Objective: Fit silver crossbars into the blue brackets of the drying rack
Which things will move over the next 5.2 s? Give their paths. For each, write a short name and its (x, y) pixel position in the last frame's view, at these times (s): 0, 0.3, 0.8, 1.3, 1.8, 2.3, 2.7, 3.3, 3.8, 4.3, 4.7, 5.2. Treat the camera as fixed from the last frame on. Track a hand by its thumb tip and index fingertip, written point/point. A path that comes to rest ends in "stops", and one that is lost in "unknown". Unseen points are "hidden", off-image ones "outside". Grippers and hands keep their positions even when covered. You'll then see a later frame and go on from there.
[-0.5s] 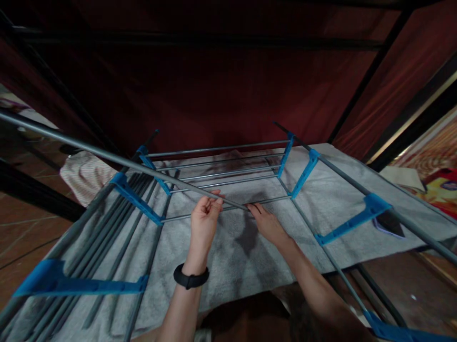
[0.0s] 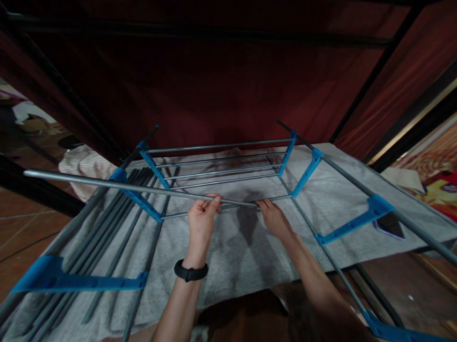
silver-grey metal crossbar: (171, 193) (183, 200) (203, 202) (213, 204) (215, 204) (219, 205) (228, 207) (240, 206) (241, 206) (244, 205) (249, 205) (251, 206)
left hand: (220, 198)/(217, 197) (223, 200)/(220, 200) (225, 200)/(221, 201) (220, 201)/(217, 203) (220, 202)/(216, 204) (206, 203)/(203, 205) (213, 205)/(210, 209) (188, 209)/(183, 213) (177, 213)/(169, 210) (177, 213)/(177, 205) (180, 215)/(183, 206) (183, 218)/(188, 212)
right hand: (266, 211)/(255, 204) (274, 207)/(269, 203) (288, 206)/(287, 202) (287, 201)/(292, 191) (289, 199)/(291, 198) (293, 199)/(295, 197) (284, 200)/(286, 199) (291, 199)/(292, 199) stops

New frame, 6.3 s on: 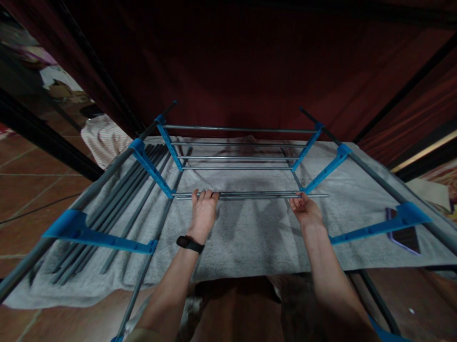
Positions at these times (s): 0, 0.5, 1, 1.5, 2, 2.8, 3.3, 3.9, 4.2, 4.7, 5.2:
silver-grey metal crossbar: (253, 198) (253, 197) (252, 197) (252, 196) (254, 194) (253, 193) (250, 192) (249, 191) stops
left hand: (211, 202)/(219, 197) (213, 203)/(221, 199) (213, 201)/(220, 196) (204, 199)/(209, 197) (193, 196)/(190, 191) (188, 192)/(187, 185) (188, 186)/(178, 181) (188, 186)/(180, 186) (190, 186)/(185, 186) (194, 187)/(190, 188) (199, 187)/(195, 186)

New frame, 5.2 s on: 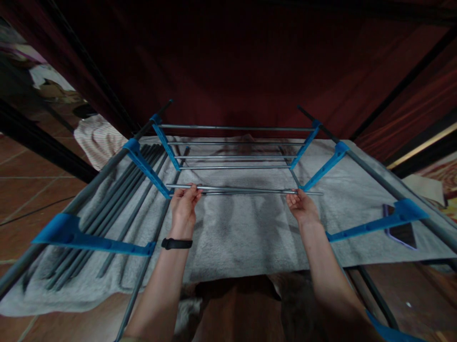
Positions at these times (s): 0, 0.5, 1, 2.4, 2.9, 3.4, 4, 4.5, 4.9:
silver-grey metal crossbar: (244, 190) (240, 189) (236, 189) (230, 191) stops
left hand: (197, 187)/(193, 186) (201, 189)/(198, 188) (200, 190)/(197, 190) (204, 195)/(202, 194) stops
right hand: (297, 192)/(299, 191) (295, 189)/(296, 187) (294, 188)/(295, 185) (295, 185)/(295, 184) (297, 182)/(297, 185) (294, 184)/(296, 185) (295, 185)/(296, 187) (298, 187)/(296, 185) (298, 187)/(297, 185)

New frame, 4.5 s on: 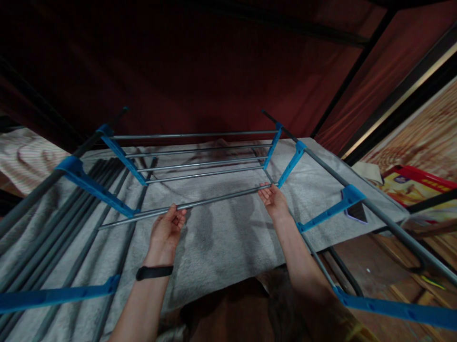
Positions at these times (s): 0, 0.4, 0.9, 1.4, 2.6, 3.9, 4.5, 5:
silver-grey metal crossbar: (205, 201) (204, 201) (203, 201) (206, 202) (219, 199) (217, 199) (215, 200) (213, 201)
left hand: (176, 209)/(175, 209) (176, 208)/(175, 210) (176, 208)/(175, 210) (173, 208)/(173, 209) (165, 209)/(156, 210) unknown
right hand: (271, 186)/(269, 185) (271, 186)/(269, 185) (272, 186)/(271, 186) (277, 186)/(275, 186) (279, 187)/(278, 186) (271, 183)/(272, 183) (264, 183)/(265, 183) (262, 183)/(262, 184)

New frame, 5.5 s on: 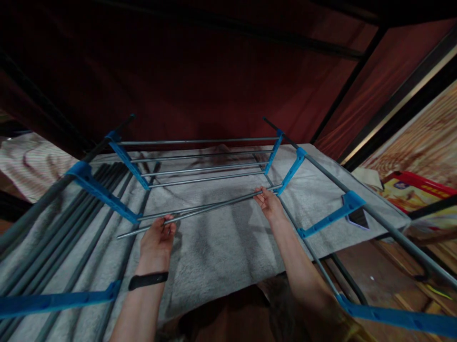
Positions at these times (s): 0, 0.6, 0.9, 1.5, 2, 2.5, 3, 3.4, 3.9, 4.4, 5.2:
silver-grey metal crossbar: (214, 207) (213, 204) (213, 203) (196, 203) (187, 207) (165, 225) (149, 218) (143, 204) (129, 203) (116, 192) (110, 155)
left hand: (168, 223)/(164, 219) (179, 211)/(178, 211) (182, 204)/(180, 206) (199, 202)/(196, 201) (208, 209)/(206, 205) (219, 216)/(221, 211) (202, 211)/(205, 213) (202, 205)/(201, 202) (211, 207)/(210, 206) (221, 212)/(216, 204) (229, 213)/(224, 206)
right hand: (262, 189)/(263, 190) (260, 192)/(260, 192) (261, 195)/(262, 193) (261, 198)/(262, 193) (264, 199)/(264, 195) (253, 204)/(253, 200) (262, 203)/(264, 199) (257, 204)/(258, 201) (251, 206)/(253, 203) (244, 211)/(246, 208) (237, 214)/(237, 211)

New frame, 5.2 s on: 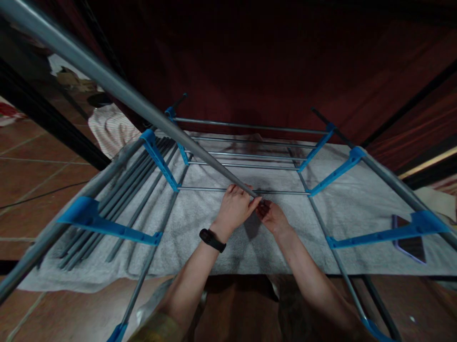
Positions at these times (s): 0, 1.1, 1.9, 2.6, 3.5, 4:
silver-grey metal crossbar: (168, 126) (184, 117) (204, 111) (208, 107) (301, 143) (261, 180)
left hand: (260, 200)/(255, 192) (257, 196)/(258, 192) (254, 196)/(257, 188) (250, 194)/(251, 177) (222, 189)/(227, 186) (209, 195)/(217, 195)
right hand: (263, 203)/(264, 201) (259, 203)/(260, 202) (255, 204)/(253, 203) (252, 203)/(250, 204) (281, 188)/(280, 186) (286, 186)/(285, 182)

